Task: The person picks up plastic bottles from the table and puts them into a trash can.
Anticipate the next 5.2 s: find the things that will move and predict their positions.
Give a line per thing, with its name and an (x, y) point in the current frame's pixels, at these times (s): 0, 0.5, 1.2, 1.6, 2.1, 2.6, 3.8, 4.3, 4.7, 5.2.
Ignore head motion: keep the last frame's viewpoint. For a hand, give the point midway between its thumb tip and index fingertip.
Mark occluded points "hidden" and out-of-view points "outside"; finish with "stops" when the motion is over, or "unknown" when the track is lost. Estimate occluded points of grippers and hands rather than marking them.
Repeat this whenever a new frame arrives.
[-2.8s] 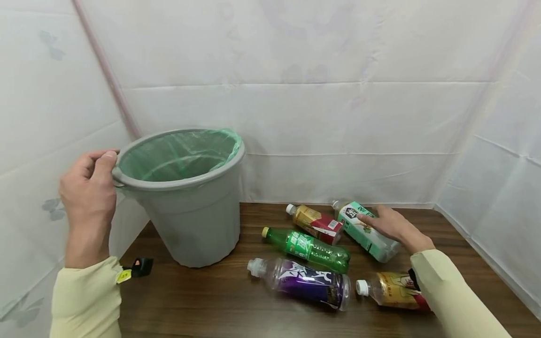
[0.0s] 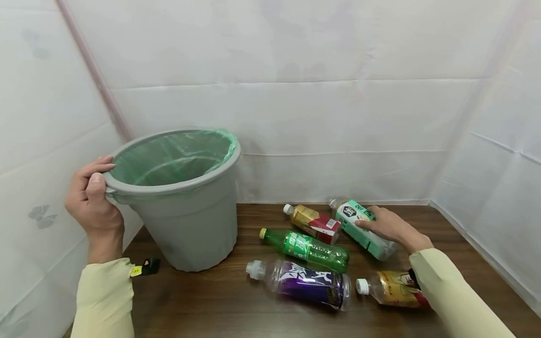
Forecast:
mint-green label plastic bottle: (363, 229) (363, 229) (363, 229) (363, 229) (363, 228) (363, 230) (362, 222) (361, 216) (359, 215) (356, 212)
right hand: (358, 217) (357, 218) (356, 217) (357, 217) (358, 219) (357, 220) (359, 211) (359, 207) stops

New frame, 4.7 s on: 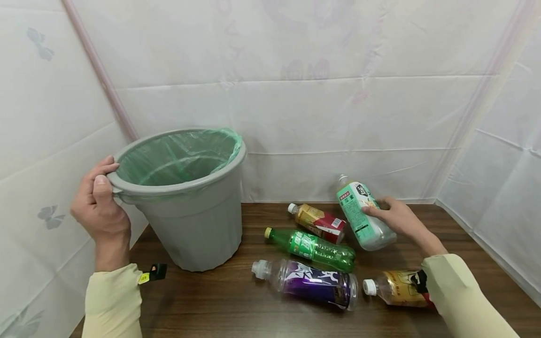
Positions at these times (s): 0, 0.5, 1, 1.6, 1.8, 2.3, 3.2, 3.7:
mint-green label plastic bottle: (365, 214) (362, 211) (359, 211) (354, 208) (351, 207) (346, 203) (336, 194) (330, 187)
right hand: (365, 206) (364, 203) (363, 204) (358, 201) (355, 199) (348, 197) (340, 188) (334, 181)

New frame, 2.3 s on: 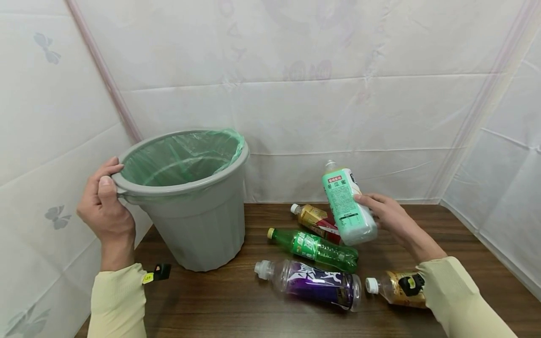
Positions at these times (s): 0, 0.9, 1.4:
mint-green label plastic bottle: (349, 204) (338, 195) (333, 188)
right hand: (351, 197) (343, 188) (337, 181)

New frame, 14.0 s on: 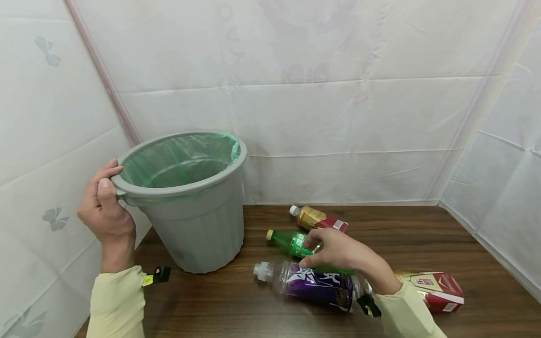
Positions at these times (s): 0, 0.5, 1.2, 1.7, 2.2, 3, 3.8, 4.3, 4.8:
purple label plastic bottle: (310, 284) (310, 284) (310, 284) (309, 285) (311, 285) (310, 284) (304, 277) (301, 271) (301, 266)
right hand: (296, 261) (295, 269) (299, 276) (300, 283) (305, 283) (306, 284) (294, 270) (291, 260) (292, 253)

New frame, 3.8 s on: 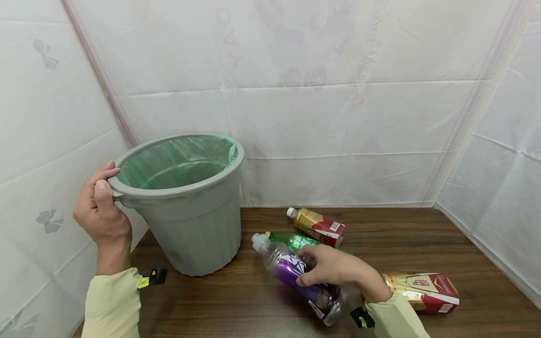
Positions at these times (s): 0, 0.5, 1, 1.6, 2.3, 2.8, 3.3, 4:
purple label plastic bottle: (301, 278) (298, 272) (297, 268) (296, 266) (294, 261) (293, 254) (295, 253) (293, 242)
right hand: (290, 272) (288, 261) (289, 254) (288, 255) (287, 245) (285, 239) (286, 236) (286, 226)

